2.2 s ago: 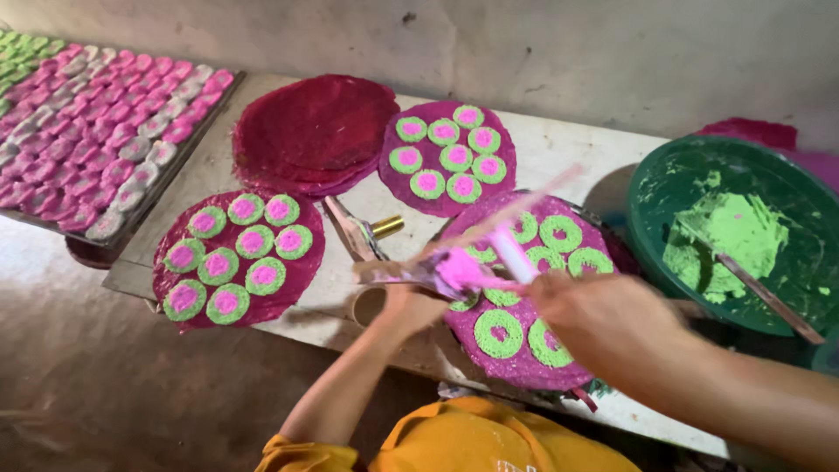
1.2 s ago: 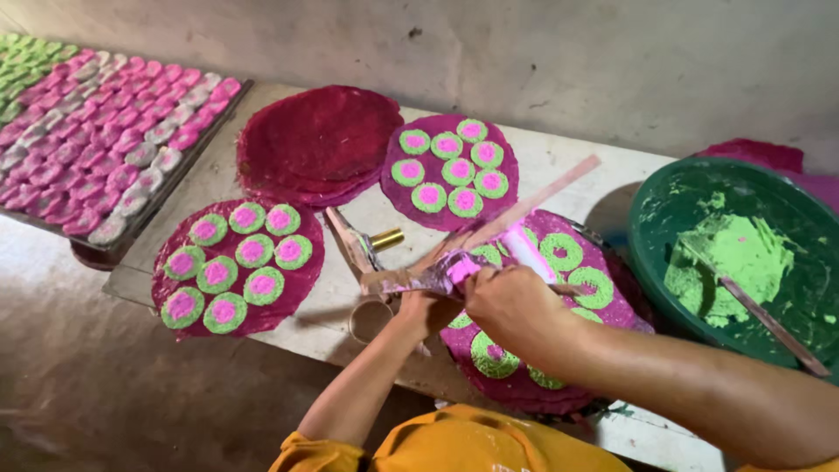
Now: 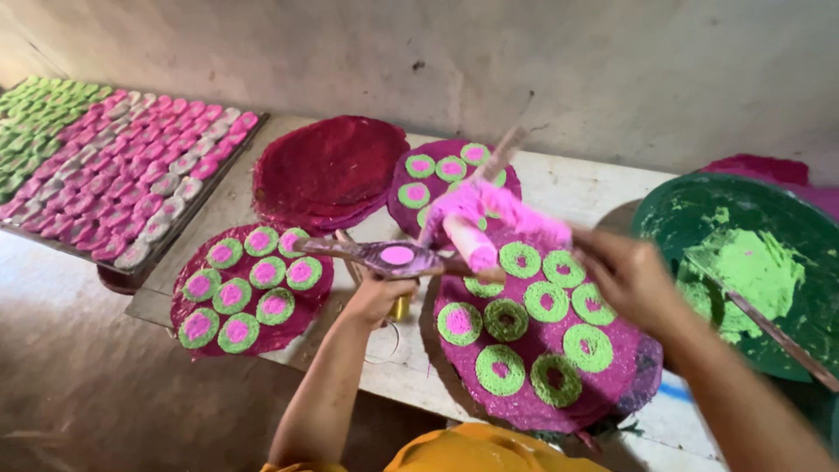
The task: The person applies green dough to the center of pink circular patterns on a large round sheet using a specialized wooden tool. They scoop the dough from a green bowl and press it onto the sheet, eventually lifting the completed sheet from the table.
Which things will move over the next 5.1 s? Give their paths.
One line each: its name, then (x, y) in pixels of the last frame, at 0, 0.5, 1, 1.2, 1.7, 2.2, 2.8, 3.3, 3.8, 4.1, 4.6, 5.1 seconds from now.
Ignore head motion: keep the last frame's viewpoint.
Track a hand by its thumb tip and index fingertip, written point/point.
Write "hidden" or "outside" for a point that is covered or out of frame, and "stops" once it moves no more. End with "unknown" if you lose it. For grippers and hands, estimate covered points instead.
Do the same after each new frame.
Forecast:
wooden dough press with brass nozzle and pink dough: (404, 257) (404, 259) (460, 238) (452, 252) (632, 400) (516, 381) (555, 362) (560, 346) (544, 340) (555, 318) (538, 306) (568, 315)
wooden spatula with pink dough: (544, 229) (524, 229) (509, 247) (750, 306) outside hidden hidden hidden hidden hidden hidden hidden
left hand: (418, 285)/(417, 260) (430, 295)/(429, 270) (484, 266)/(485, 265) (475, 276)/(478, 268) (571, 425)/(601, 426) (538, 414)/(546, 373) (429, 299)/(484, 246) (456, 277)/(476, 266) (437, 266)/(464, 270) (447, 238)/(471, 236) (444, 228)/(468, 234) (411, 256)/(427, 249)
right hand: (571, 253)/(561, 229) (548, 252)/(538, 234) (537, 291)/(530, 274) (730, 351)/(738, 332) (788, 420)/(788, 321) (557, 407)/(561, 378) (645, 389)/(583, 432) (621, 367)/(600, 406) (588, 360)/(590, 409) (632, 347)/(619, 391) (581, 323)/(569, 358) (626, 352)/(565, 344)

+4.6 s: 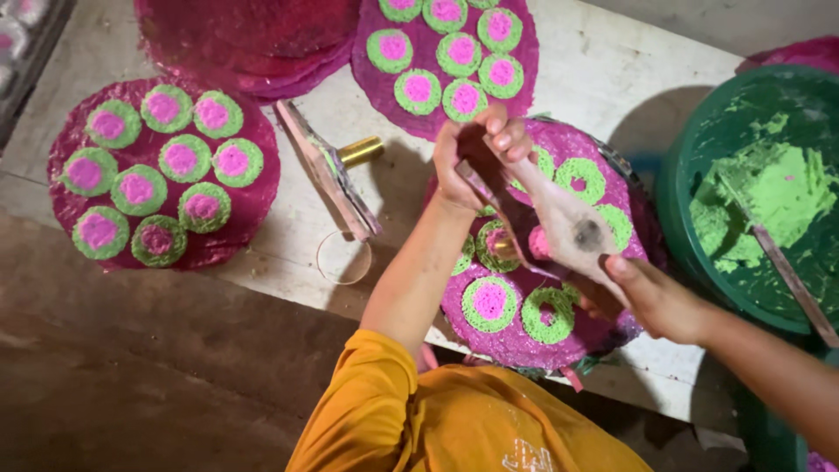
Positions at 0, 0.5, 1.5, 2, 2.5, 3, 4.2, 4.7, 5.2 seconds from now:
wooden dough press with brass nozzle and pink dough: (564, 236) (602, 253) (711, 319) (678, 321) (662, 313) (586, 300) (586, 289) (611, 302) (630, 309)
round magenta mesh sheet with ten dough rings: (540, 246) (540, 246) (561, 255) stops
round woven tray lined with purple mesh: (548, 256) (548, 256) (562, 271) stops
left hand: (452, 121)/(487, 134) (405, 168)/(425, 151) (544, 282)/(534, 219) (621, 355)/(609, 345) (594, 331)/(593, 320) (476, 220)/(542, 153) (496, 182)/(523, 184) (534, 189)/(550, 206) (554, 219)/(564, 218)
right hand: (608, 255)/(576, 279) (672, 316)/(587, 282) (750, 381)/(637, 379) (693, 355)/(603, 362) (679, 348)/(593, 354) (680, 338)/(589, 340) (639, 314)/(593, 330) (656, 333)/(629, 366) (694, 348)/(643, 369)

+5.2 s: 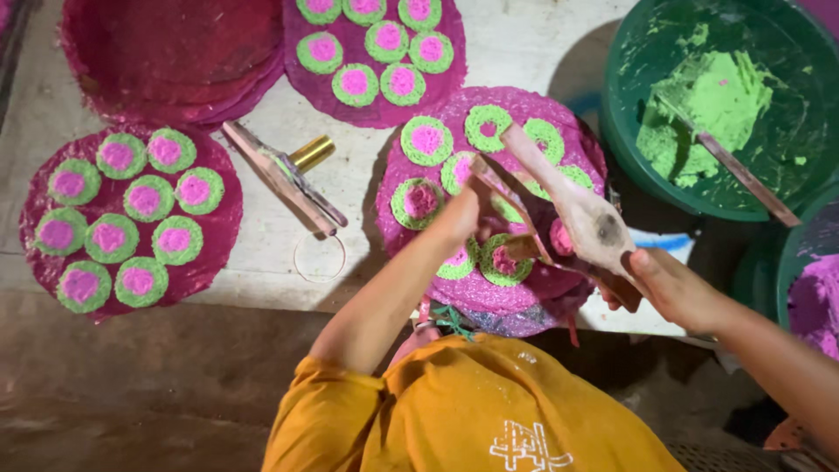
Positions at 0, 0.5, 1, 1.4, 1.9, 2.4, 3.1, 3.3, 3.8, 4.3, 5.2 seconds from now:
wooden dough press with brass nozzle and pink dough: (579, 233) (624, 223) (632, 221) (609, 215) (626, 212) (613, 195) (556, 147) (551, 142) (608, 143) (597, 136) (539, 76)
left hand: (490, 166)/(504, 166) (511, 264)/(527, 222) (525, 102)/(568, 120) (513, 111)/(536, 139) (537, 134)/(562, 152) (537, 120)/(554, 112) (442, 67)/(472, 97) (437, 42)/(476, 77) (512, 52)/(533, 84) (507, 42)/(527, 72) outside/(463, 25)
right hand: (639, 252)/(607, 288) (695, 261)/(626, 280) (677, 236)/(643, 285) (649, 236)/(637, 278) (676, 232)/(650, 277) (666, 209)/(630, 259) (590, 158)/(598, 199) (591, 154)/(580, 187) (644, 163)/(648, 199) (631, 153)/(632, 187) (572, 93)/(579, 114)

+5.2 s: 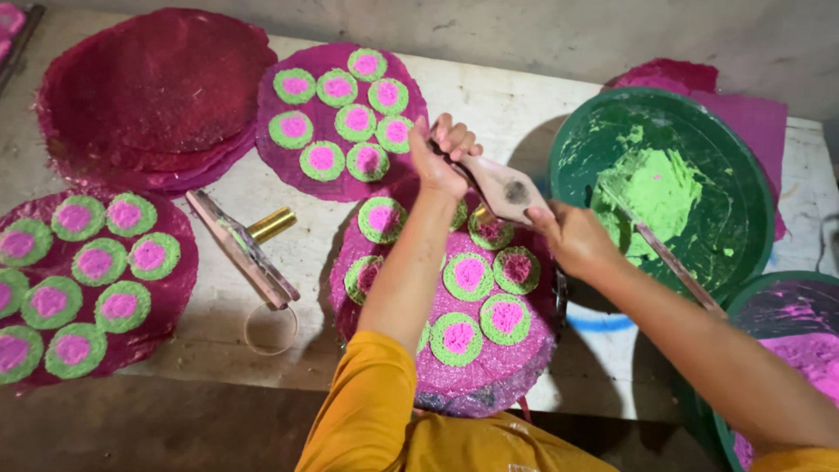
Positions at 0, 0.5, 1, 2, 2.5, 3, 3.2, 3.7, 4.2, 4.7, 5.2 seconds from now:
wooden dough press with brass nozzle and pink dough: (505, 191) (463, 179) (471, 167) (631, 390) (613, 373) (617, 358) stops
round magenta mesh sheet with ten dough rings: (446, 282) (446, 282) (446, 282) (446, 282) (465, 303) (458, 288) (457, 294) (464, 285) (468, 295) (470, 293) (334, 168)
left hand: (424, 116)/(440, 140) (369, 103)/(386, 128) (378, 102)/(405, 115) (313, 296)/(303, 276) (350, 287)/(345, 266) (352, 287)/(349, 269) (354, 289)/(353, 271) (362, 312)/(351, 306) (361, 316)/(357, 314) (365, 315)/(371, 303) (138, 165)/(147, 139)
right hand: (534, 207)/(543, 223) (486, 190)/(495, 197) (496, 182)/(508, 194) (623, 432)/(639, 430) (611, 407)/(638, 419) (557, 304)/(568, 288) (559, 297)/(570, 278) (554, 279)/(557, 261) (555, 276)/(562, 256) (561, 252)/(565, 246) (416, 93)/(426, 97)

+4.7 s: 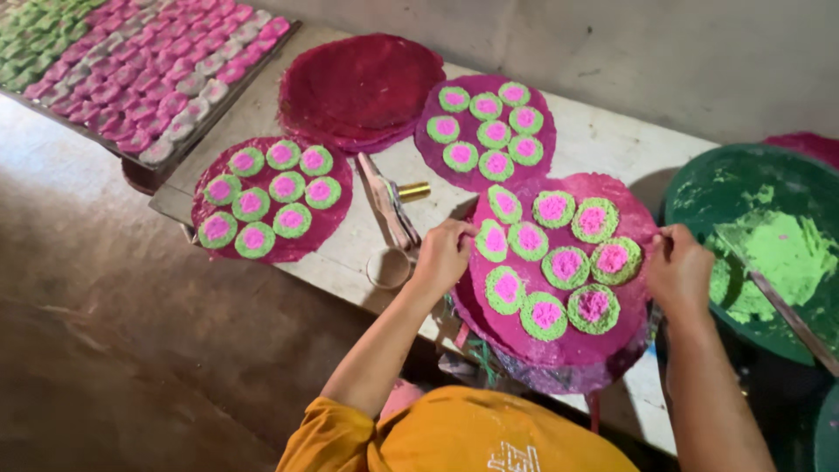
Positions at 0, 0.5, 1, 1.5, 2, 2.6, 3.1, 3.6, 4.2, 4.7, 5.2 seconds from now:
round magenta mesh sheet with ten dough rings: (557, 269) (467, 133) (318, 103) (284, 119) (437, 114) (543, 143) (544, 142) (556, 135) stops
round woven tray lined with purple mesh: (557, 295) (557, 295) (557, 295) (557, 295) (557, 295) (557, 295) (557, 295) (546, 281) (542, 289) (548, 283) (548, 283)
white plastic ring mould: (388, 267) (388, 267) (388, 267) (388, 267) (388, 267) (388, 267) (388, 267) (388, 267) (388, 267) (388, 267) (408, 258)
left hand: (467, 239)/(474, 230) (352, 91)/(363, 75) (223, 85)/(230, 61) (194, 110)/(198, 84) (347, 69)/(357, 45) (476, 99)/(485, 81) (466, 107)/(473, 93) (471, 204)/(480, 198) (471, 233)/(482, 221) (402, 223)/(390, 198) (389, 264)/(379, 251)
right hand: (657, 236)/(662, 232) (551, 73)/(558, 78) (375, 48)/(377, 46) (339, 62)/(344, 59) (501, 65)/(502, 66) (625, 106)/(627, 105) (628, 138)/(634, 129) (612, 332)/(656, 340) (578, 369)/(614, 358) (711, 389)/(746, 386) (428, 253)/(442, 219)

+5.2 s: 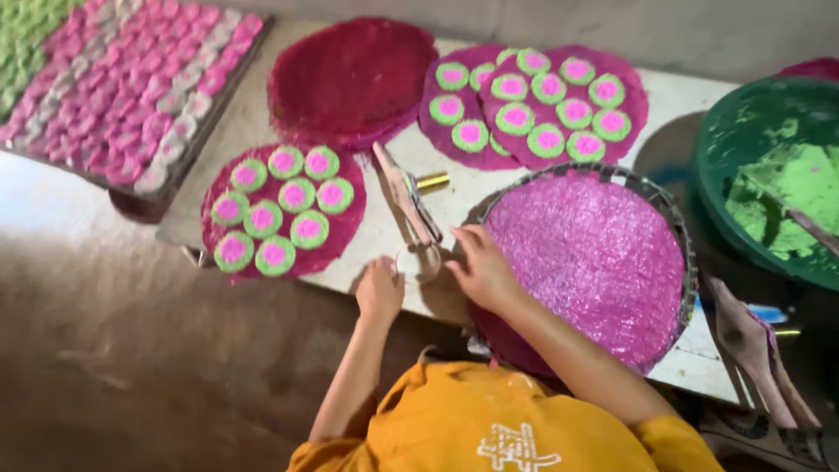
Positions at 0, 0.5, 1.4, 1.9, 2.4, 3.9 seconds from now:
wooden dough press with brass nozzle and green dough: (408, 193) (410, 170) (696, 387) (794, 413) (783, 397) (492, 344)
round woven tray lined with purple mesh: (581, 269) (581, 269) (552, 292) (583, 296) (571, 296) (535, 282)
white plastic ring mould: (418, 264) (402, 276) (592, 396) (654, 415) (645, 409) (515, 285)
left hand: (402, 275)/(389, 263) (386, 268)/(378, 263) (458, 268)/(470, 265) (509, 239)/(532, 249) (491, 267)/(504, 274) (515, 330)/(549, 306)
right hand: (448, 264)/(456, 227) (431, 234)/(447, 208) (606, 394)/(604, 398) (659, 410)/(675, 402) (654, 405)/(668, 395) (563, 411)/(581, 347)

